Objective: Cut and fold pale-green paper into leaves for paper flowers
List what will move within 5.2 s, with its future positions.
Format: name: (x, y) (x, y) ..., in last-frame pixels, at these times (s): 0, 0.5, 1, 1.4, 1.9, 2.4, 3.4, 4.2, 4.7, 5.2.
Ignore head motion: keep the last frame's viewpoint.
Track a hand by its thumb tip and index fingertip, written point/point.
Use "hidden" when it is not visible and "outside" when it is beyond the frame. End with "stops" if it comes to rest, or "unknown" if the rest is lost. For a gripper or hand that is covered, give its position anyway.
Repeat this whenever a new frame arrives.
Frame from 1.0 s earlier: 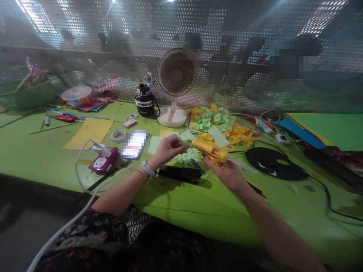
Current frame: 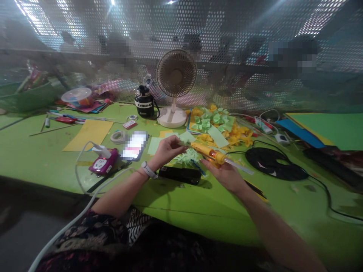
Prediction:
yellow hot glue gun: (210, 153) (210, 153) (211, 152) (219, 148) (259, 157) (264, 167) stops
folded pale-green paper flower: (184, 144) (184, 144) (184, 145) (183, 144) (185, 143) (181, 139) (187, 142) (193, 143) stops
left hand: (188, 148)/(180, 147) (189, 148)/(180, 147) (189, 149)/(180, 148) (188, 148)/(179, 147) (188, 146)/(179, 145) (184, 140)/(177, 141) (185, 145)/(181, 146) (175, 153)/(175, 152) (175, 151)/(175, 152) (183, 147)/(182, 146)
right hand: (201, 159)/(202, 155) (201, 160)/(202, 156) (202, 159)/(202, 154) (211, 152)/(214, 152) (254, 163)/(263, 159) (259, 159)/(266, 157) (191, 146)/(193, 148) (197, 144)/(197, 147) (197, 144)/(197, 147) (195, 145)/(194, 147)

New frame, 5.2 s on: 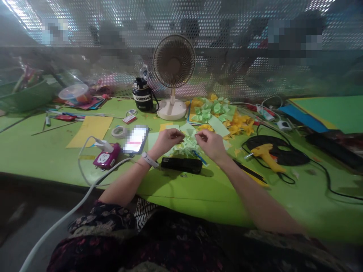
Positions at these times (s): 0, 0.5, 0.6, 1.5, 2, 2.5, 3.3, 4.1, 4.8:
right hand: (196, 136)/(195, 138) (192, 139)/(191, 142) (192, 140)/(191, 142) (191, 141)/(191, 143) (191, 141)/(191, 144) (190, 141)/(191, 144) (195, 134)/(194, 136) (196, 137)/(198, 129) (194, 137)/(193, 130)

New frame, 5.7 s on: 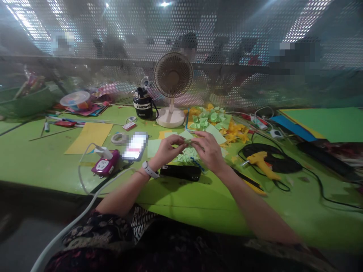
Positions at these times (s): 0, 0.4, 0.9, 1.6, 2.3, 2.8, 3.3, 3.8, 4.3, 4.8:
left hand: (188, 145)/(185, 147) (188, 144)/(185, 146) (187, 144)/(185, 145) (186, 146)/(190, 144) (187, 147)/(190, 145) (188, 147)/(191, 146) (186, 144)/(187, 143) (182, 138)/(181, 136) (187, 142)/(184, 141) (187, 143)/(185, 142)
right hand: (193, 143)/(190, 141) (193, 145)/(189, 141) (194, 145)/(190, 140) (196, 143)/(196, 142) (196, 143)/(195, 142) (196, 143)/(194, 141) (197, 143)/(196, 140) (199, 138)/(201, 135) (193, 143)/(193, 139) (193, 143)/(192, 139)

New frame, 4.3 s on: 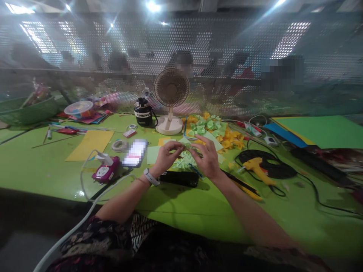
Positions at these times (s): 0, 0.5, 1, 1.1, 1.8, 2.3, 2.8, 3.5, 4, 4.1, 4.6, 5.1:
left hand: (185, 149)/(182, 148) (185, 149)/(183, 148) (185, 149)/(183, 149) (185, 149)/(184, 150) (185, 149)/(183, 150) (182, 147)/(183, 146) (182, 149)/(186, 146) (182, 149)/(184, 146) (177, 143)/(176, 137) (179, 144)/(177, 138) (182, 147)/(179, 143) (181, 149)/(180, 140)

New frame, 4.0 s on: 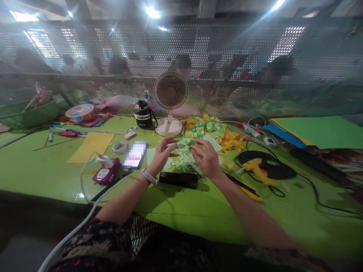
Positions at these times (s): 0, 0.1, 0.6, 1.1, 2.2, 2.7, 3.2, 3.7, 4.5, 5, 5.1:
small pale-green paper sheet: hidden hidden hidden hidden (182, 145) (178, 144) (182, 150) (187, 158) stops
left hand: (176, 144)/(175, 139) (178, 146)/(176, 140) (181, 149)/(178, 144) (181, 151)/(179, 141) (161, 134)/(158, 129) (169, 136)/(170, 142) (181, 147)/(180, 150) (186, 153)/(191, 154) (189, 158)/(192, 157) stops
right hand: (193, 149)/(189, 147) (193, 149)/(189, 147) (193, 149)/(193, 147) (192, 149)/(191, 151) (182, 151)/(180, 148) (180, 140)/(178, 139) (186, 159)/(182, 157) (191, 153)/(193, 155) stops

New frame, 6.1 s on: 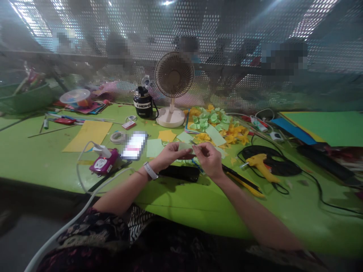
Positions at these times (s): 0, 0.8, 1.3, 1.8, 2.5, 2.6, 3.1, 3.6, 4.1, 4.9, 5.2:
small pale-green paper sheet: (188, 149) (187, 147) (187, 147) (189, 144) (189, 141) (190, 140) (185, 140) (187, 146) (190, 147) stops
left hand: (192, 151)/(193, 150) (192, 150)/(191, 141) (190, 149)/(188, 140) (187, 143)/(182, 134) (187, 146)/(183, 135) (184, 142)/(179, 132) (184, 138)/(180, 143) (190, 151)/(181, 151) (191, 151)/(192, 151) stops
right hand: (193, 148)/(196, 150) (194, 145)/(201, 156) (192, 147)/(196, 153) (196, 145)/(200, 150) (195, 146)/(200, 151) (199, 142)/(202, 148) (191, 150)/(191, 149) (192, 154)/(188, 152) (192, 148)/(195, 149) stops

